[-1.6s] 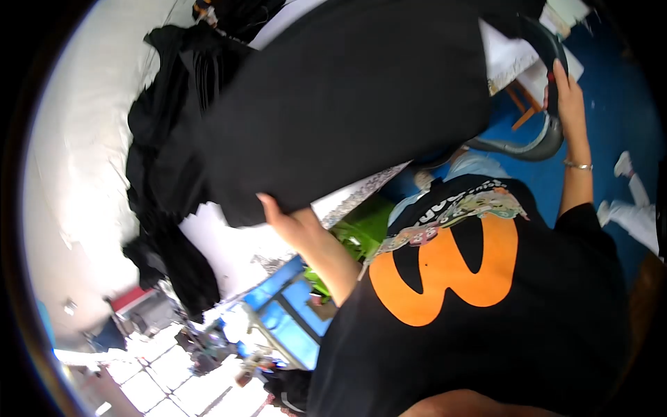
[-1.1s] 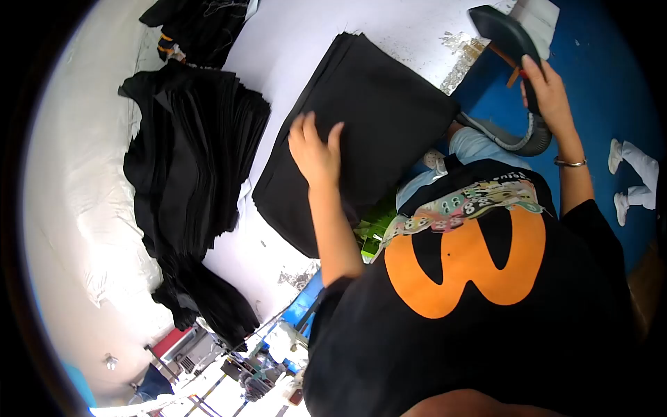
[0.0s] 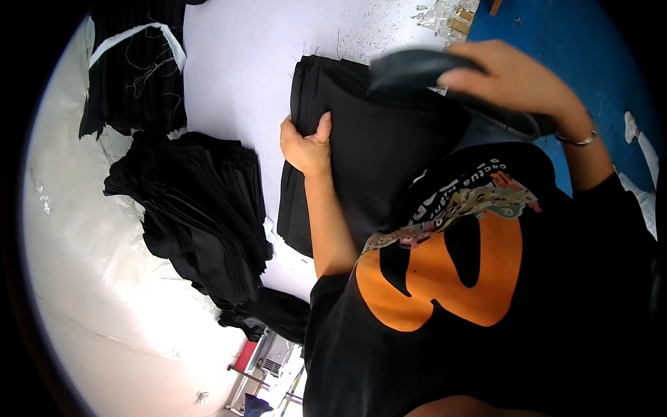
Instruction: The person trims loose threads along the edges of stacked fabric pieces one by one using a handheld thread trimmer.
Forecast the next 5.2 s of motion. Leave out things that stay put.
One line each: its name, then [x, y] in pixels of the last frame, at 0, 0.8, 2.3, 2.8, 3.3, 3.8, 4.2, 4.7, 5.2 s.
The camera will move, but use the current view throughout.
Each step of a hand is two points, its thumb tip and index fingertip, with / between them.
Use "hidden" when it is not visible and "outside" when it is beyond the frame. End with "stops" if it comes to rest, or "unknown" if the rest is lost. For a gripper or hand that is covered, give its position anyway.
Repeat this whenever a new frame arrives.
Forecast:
dark gray handheld thread trimmer with hose: [432, 69] [386, 33] [378, 15] [392, 81] [350, 59] [376, 67] [389, 68] [361, 67] [380, 72]
stack of black fabric pieces: [360, 151] [361, 154] [351, 176] [353, 174] [349, 177] [341, 180] [343, 180] [351, 179] [354, 180]
left hand: [330, 111]/[289, 118] [342, 138]/[337, 133] [358, 107]/[308, 102] [339, 104]/[333, 101] [343, 97]/[326, 95] [350, 124]/[355, 129] [346, 103]/[331, 102] [365, 108]/[342, 99] [336, 105]/[331, 100]
right hand: [444, 80]/[447, 72] [396, 52]/[412, 37] [394, 42]/[408, 22] [410, 94]/[429, 81] [367, 69]/[395, 68] [393, 72]/[426, 76] [399, 65]/[434, 83] [374, 69]/[407, 79] [391, 69]/[424, 81]

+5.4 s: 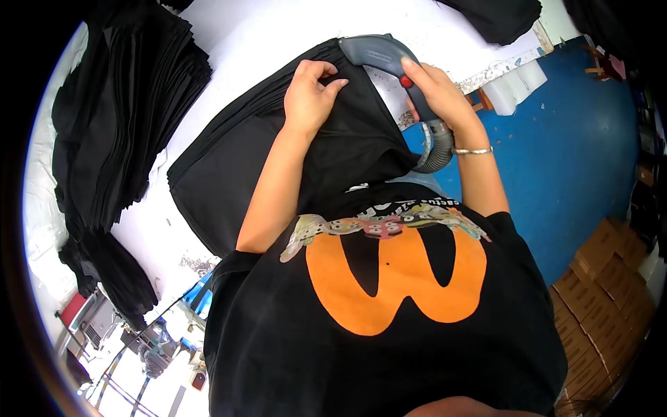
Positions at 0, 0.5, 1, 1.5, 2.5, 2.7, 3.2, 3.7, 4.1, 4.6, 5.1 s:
dark gray handheld thread trimmer with hose: [391, 56] [404, 72] [385, 54] [397, 81] [413, 88] [389, 62] [410, 86] [394, 67] [373, 60] [390, 72] [392, 62]
left hand: [343, 83]/[333, 69] [339, 76]/[336, 94] [340, 85]/[328, 70] [333, 83]/[320, 72] [331, 86]/[323, 73] [332, 82]/[329, 75] [336, 78]/[336, 71] [318, 83]/[320, 88] [325, 81]/[319, 77] [329, 83]/[321, 71] [337, 72]/[326, 66]
right hand: [404, 60]/[408, 89] [414, 72]/[423, 99] [399, 64]/[409, 89] [409, 86]/[421, 108] [418, 92]/[428, 112] [403, 78]/[412, 99] [421, 89]/[426, 112] [407, 78]/[411, 97] [384, 74]/[401, 87] [402, 81]/[415, 102] [407, 70]/[412, 91]

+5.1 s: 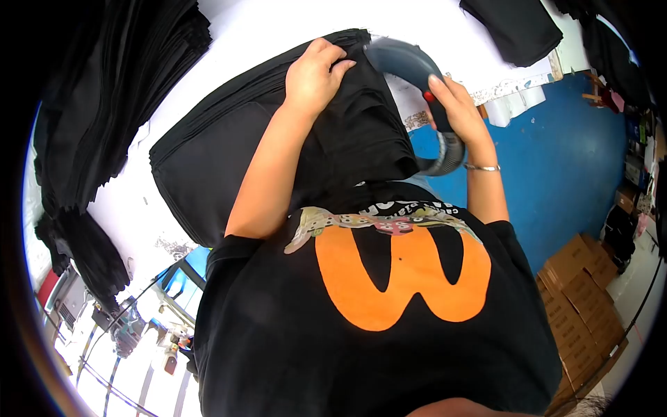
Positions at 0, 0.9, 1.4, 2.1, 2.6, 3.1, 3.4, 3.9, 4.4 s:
dark gray handheld thread trimmer with hose: [415, 65] [414, 82] [414, 73] [409, 73] [408, 72] [414, 91] [423, 99] [416, 65] [423, 91]
stack of black fabric pieces: [287, 136] [290, 139] [290, 139] [291, 140] [293, 140] [292, 142] [297, 138] [302, 135] [305, 134]
left hand: [352, 63]/[342, 55] [359, 81]/[348, 68] [341, 81]/[334, 81] [343, 74]/[342, 70] [356, 77]/[344, 62] [349, 82]/[343, 77] [338, 83]/[335, 73] [349, 70]/[341, 71] [356, 80]/[349, 75]
right hand: [430, 77]/[428, 98] [425, 101]/[429, 116] [430, 89]/[427, 107] [423, 91]/[420, 106] [425, 84]/[424, 103] [425, 108]/[427, 123] [435, 102]/[433, 123] [432, 83]/[427, 105] [438, 95]/[435, 116]

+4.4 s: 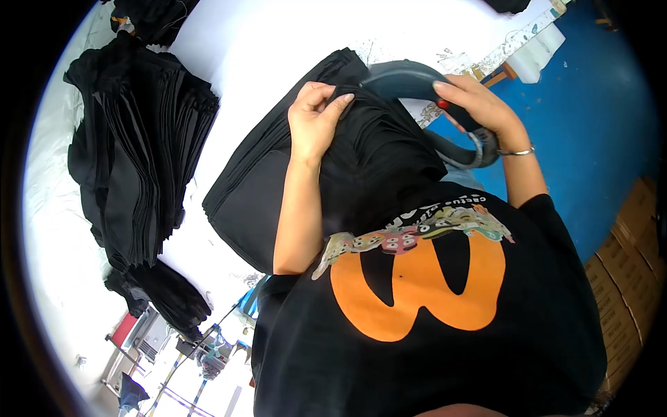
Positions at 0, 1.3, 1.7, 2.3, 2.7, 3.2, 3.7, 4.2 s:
dark gray handheld thread trimmer with hose: [417, 81] [388, 65] [384, 71] [389, 79] [391, 73] [395, 93] [380, 72] [393, 88]
stack of black fabric pieces: [321, 161] [319, 158] [315, 163] [316, 169] [317, 174] [316, 172] stops
left hand: [350, 94]/[342, 92] [341, 85]/[345, 79] [330, 83]/[314, 73] [338, 92]/[332, 84] [329, 94]/[323, 95] [343, 92]/[331, 86] [324, 85]/[320, 83] [330, 93]/[317, 90]
right hand: [432, 81]/[442, 102] [404, 70]/[411, 93] [397, 88]/[414, 92] [397, 98]/[423, 99] [395, 98]/[420, 98] [404, 112]/[429, 109] [391, 95]/[417, 95] [402, 107]/[423, 103]

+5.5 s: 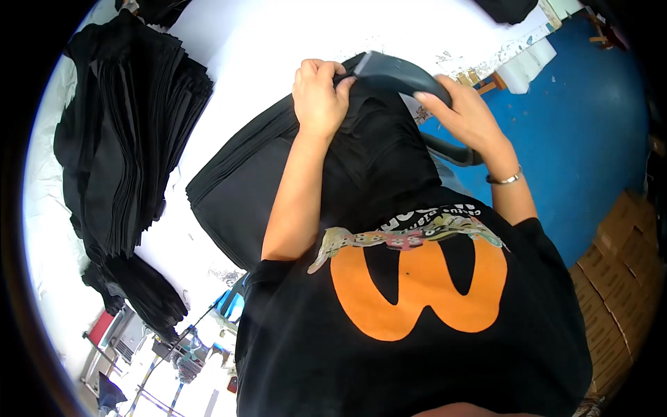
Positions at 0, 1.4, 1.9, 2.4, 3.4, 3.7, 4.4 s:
dark gray handheld thread trimmer with hose: [406, 78] [409, 72] [397, 58] [421, 73] [421, 70] [416, 60] [410, 57]
stack of black fabric pieces: [315, 160] [319, 156] [317, 156] [323, 154] [321, 149] stops
left hand: [348, 80]/[341, 72] [335, 69]/[332, 71] [348, 77]/[341, 68] [329, 64]/[331, 69] [337, 76]/[339, 81] [351, 66]/[346, 60] [344, 58]/[347, 56]
right hand: [416, 96]/[428, 94] [420, 89]/[437, 92] [408, 80]/[425, 82] [435, 84]/[441, 101] [433, 71]/[439, 92] [431, 64]/[440, 88] [424, 57]/[428, 81]

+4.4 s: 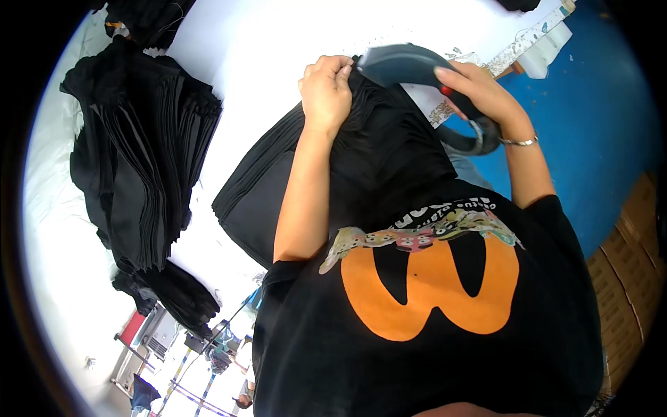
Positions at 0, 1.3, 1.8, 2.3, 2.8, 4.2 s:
dark gray handheld thread trimmer with hose: [415, 65] [401, 49] [419, 67] [382, 51] [401, 65] [414, 57]
stack of black fabric pieces: [332, 163] [335, 160] [333, 161] [330, 165] [327, 164] [320, 170]
left hand: [348, 67]/[351, 64] [351, 70]/[351, 66] [354, 76]/[335, 68] [340, 78]/[339, 74] [344, 78]/[331, 73] [339, 80]/[322, 73]
right hand: [430, 65]/[437, 87] [433, 61]/[442, 85] [426, 72]/[442, 85] [394, 66]/[417, 71] [401, 73]/[432, 70] [419, 81]/[453, 84]

